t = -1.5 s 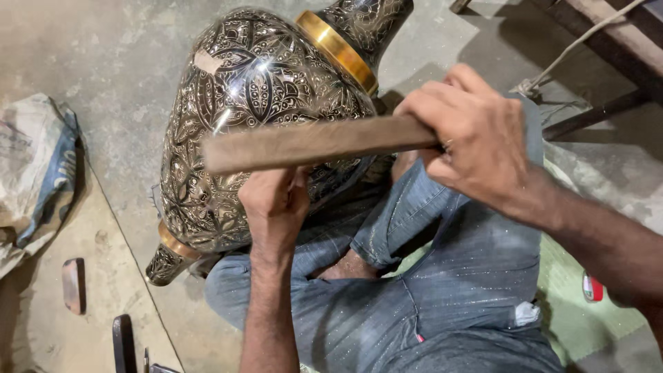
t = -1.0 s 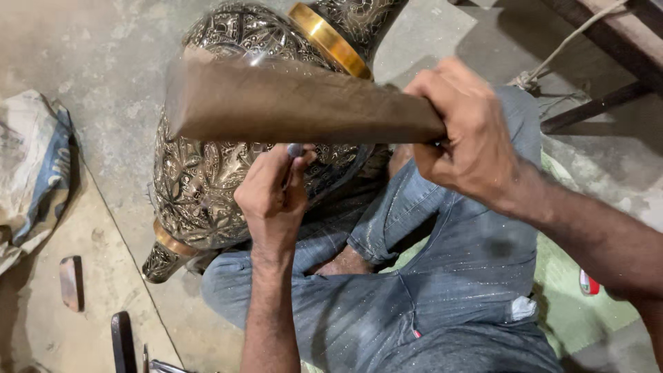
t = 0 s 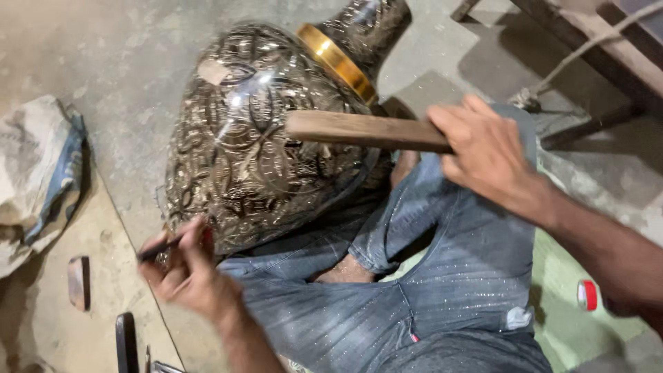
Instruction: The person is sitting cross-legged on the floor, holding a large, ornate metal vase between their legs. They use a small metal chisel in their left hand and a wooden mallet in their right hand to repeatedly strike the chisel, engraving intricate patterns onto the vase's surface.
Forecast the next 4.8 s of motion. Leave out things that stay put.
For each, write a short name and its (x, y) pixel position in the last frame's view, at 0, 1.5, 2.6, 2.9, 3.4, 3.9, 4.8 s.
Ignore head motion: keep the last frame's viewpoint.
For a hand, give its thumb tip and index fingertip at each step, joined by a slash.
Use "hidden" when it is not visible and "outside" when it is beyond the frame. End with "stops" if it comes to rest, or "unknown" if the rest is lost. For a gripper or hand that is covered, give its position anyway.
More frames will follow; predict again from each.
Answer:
large engraved black and gold vase: (269, 143) (246, 125) (250, 136) (268, 134) (264, 134) (255, 139) (258, 149)
wooden stick mallet: (375, 132) hidden hidden hidden (319, 236) stops
small metal chisel with red band: (166, 247) hidden hidden (142, 259) hidden hidden (107, 312)
left hand: (187, 229)/(164, 234) (81, 279)/(112, 231) (52, 277)/(91, 227) (65, 282)/(107, 244) (76, 274)/(95, 233) (56, 279)/(87, 245) (67, 312)/(69, 314)
right hand: (452, 153)/(437, 126) outside outside outside outside outside (391, 72)/(389, 37)

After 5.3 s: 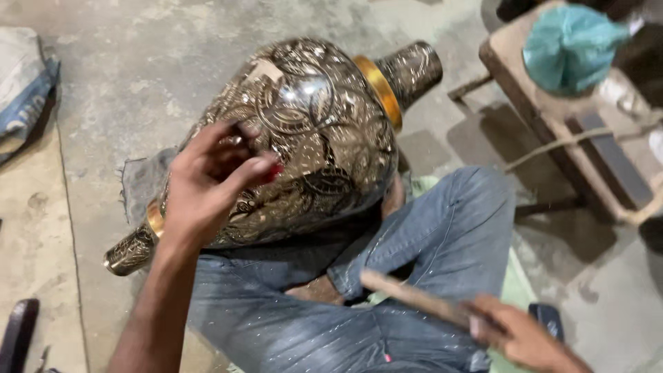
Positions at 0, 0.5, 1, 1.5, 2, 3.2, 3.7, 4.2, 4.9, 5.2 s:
wooden stick mallet: (430, 304) (432, 228) (410, 212) (427, 199) (448, 208) (439, 216) (398, 202) (422, 205) (463, 218) (395, 199)
small metal chisel with red band: (254, 150) (357, 176) (355, 191) (358, 192) (360, 193) (366, 192) (356, 195) (363, 193) (357, 194) (351, 193)
left hand: (260, 157)/(252, 129) (351, 189)/(362, 170) (343, 194)/(360, 178) (345, 192)/(361, 180) (339, 194)/(361, 181) (351, 193)/(364, 186) (345, 189)/(363, 189) (341, 192)/(359, 190) (340, 197)/(355, 187) (336, 192)/(356, 188)
right hand: (466, 326)/(458, 302) (436, 286)/(438, 265) (436, 265)/(446, 236) (448, 255)/(457, 231) (438, 251)/(447, 246) (420, 253)/(430, 246) (423, 255)/(427, 246) (420, 247)/(436, 244) (422, 247)/(430, 252) (428, 247)/(431, 234)

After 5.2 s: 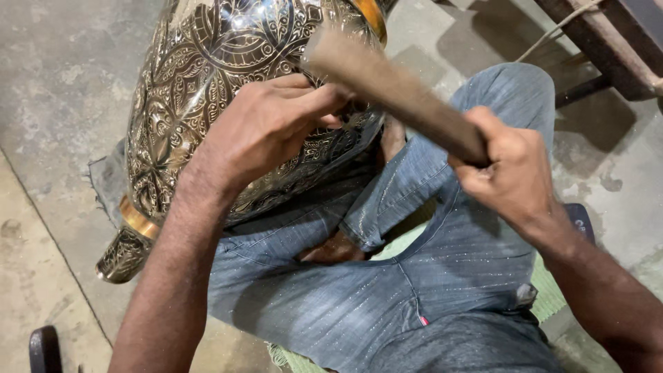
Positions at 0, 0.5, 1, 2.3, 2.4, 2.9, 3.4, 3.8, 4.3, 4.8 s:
wooden stick mallet: (404, 98) (424, 105) (482, 102) (413, 26) (410, 10) (430, 16) (532, 8) (565, 20) (396, 42) (379, 53)
small metal chisel with red band: (346, 104) (344, 106) (342, 108) (331, 68) (332, 66) (343, 63) (337, 77) (340, 69) (340, 81) hidden
left hand: (327, 109)/(350, 95) (327, 114)/(340, 102) (319, 108)/(345, 94) (338, 81)/(333, 49) (340, 74)/(334, 45) (343, 78)/(350, 58) (340, 81)/(345, 61) (348, 80)/(345, 50) (342, 84)/(343, 71) (338, 87)/(346, 72)
right hand: (452, 156)/(453, 140) (466, 148)/(464, 129) (481, 141)/(485, 116) (491, 75)/(508, 36) (494, 40)/(508, 10) (493, 73)/(489, 12) (530, 48)/(535, 19) (510, 52)/(520, 54) (515, 64)/(504, 28) (495, 81)/(496, 50)

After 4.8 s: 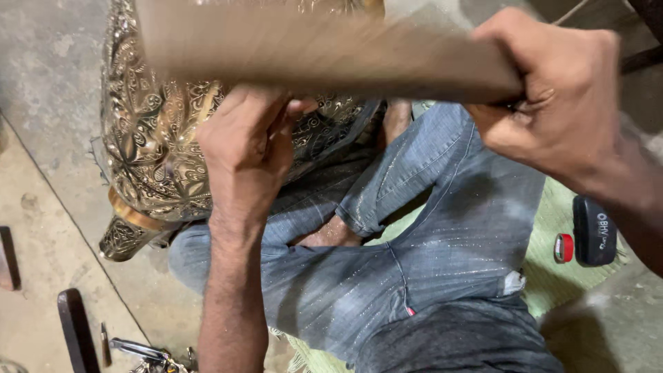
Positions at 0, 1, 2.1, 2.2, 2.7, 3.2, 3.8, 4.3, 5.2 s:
wooden stick mallet: (337, 54) (337, 65) (396, 48) (381, 68) (367, 54) (231, 92) (260, 92) (273, 105) (349, 68)
small metal chisel with red band: hidden hidden (229, 113) (252, 126) (280, 119) (277, 140) (272, 136) (277, 137) (290, 125)
left hand: (291, 95)/(296, 80) (299, 99)/(290, 85) (258, 110)/(234, 105) (271, 122)/(251, 117) (299, 112)/(278, 97) (285, 109)/(268, 98) (281, 107)/(268, 95) (286, 103)/(281, 93) (301, 97)/(300, 86)
right hand: (474, 90)/(475, 54) (489, 88)/(476, 44) (436, 95)/(458, 71) (431, 118)/(447, 76) (463, 80)/(474, 55) (377, 94)/(380, 71) (407, 72)/(393, 53) (382, 58)/(381, 48) (436, 14)/(433, 19)

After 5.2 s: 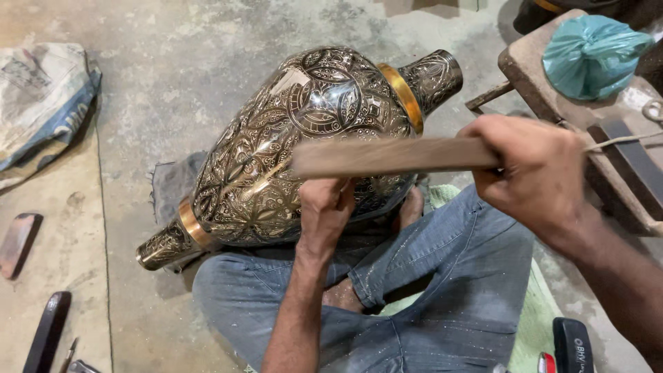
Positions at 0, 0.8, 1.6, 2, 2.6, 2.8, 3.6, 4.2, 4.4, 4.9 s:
wooden stick mallet: (402, 156) (442, 112) (470, 113) (456, 132) (574, 87) (577, 92) (448, 65) (398, 134) (447, 95) (453, 174)
small metal chisel with red band: (343, 186) (350, 166) (370, 165) (368, 149) (386, 147) (387, 148) (346, 156) (304, 152) (289, 151) (397, 162)
left hand: (356, 168)/(361, 160) (366, 167)/(359, 154) (375, 167)/(375, 144) (380, 153)/(382, 132) (378, 155)/(391, 130) (384, 161)/(391, 135) (362, 158)/(344, 141) (350, 167)/(343, 159) (302, 151)/(290, 141) (387, 167)/(408, 153)
right hand: (473, 137)/(471, 140) (498, 140)/(511, 120) (512, 132)/(517, 127) (519, 154)/(519, 133) (534, 138)/(541, 126) (530, 148)/(536, 141) (502, 96)/(500, 74) (501, 121)/(491, 104) (490, 144)/(516, 109) (473, 235)/(485, 207)

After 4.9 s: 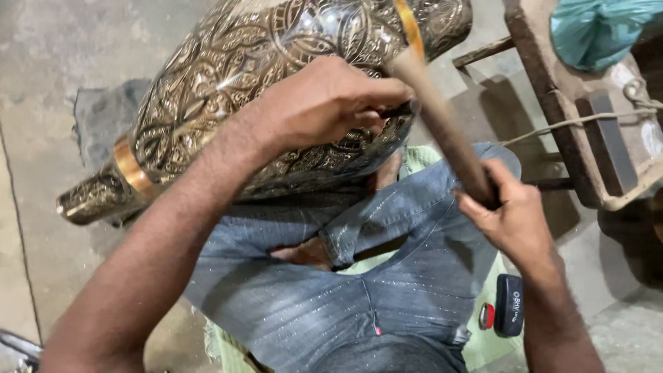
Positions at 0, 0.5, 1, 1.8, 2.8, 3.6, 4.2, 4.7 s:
wooden stick mallet: (445, 130) (482, 155) (549, 162) (535, 166) (480, 165) (438, 133) (426, 136) (524, 140)
small metal chisel with red band: (397, 109) (398, 120) (393, 123) (389, 125) (388, 131) (386, 131) (383, 130) (380, 128)
left hand: (384, 114)/(412, 99) (379, 127)/(408, 108) (376, 125)/(396, 114) (375, 127)/(394, 113) (368, 135)/(390, 118) (358, 109)/(397, 117) (361, 124)/(368, 138) (356, 131)/(386, 116)
right hand: (457, 196)/(472, 167) (452, 197)/(470, 188) (454, 205)/(465, 200) (445, 191)/(463, 190) (441, 179)/(456, 182) (448, 172)/(455, 159) (460, 167)/(466, 162) (454, 163)/(468, 164)

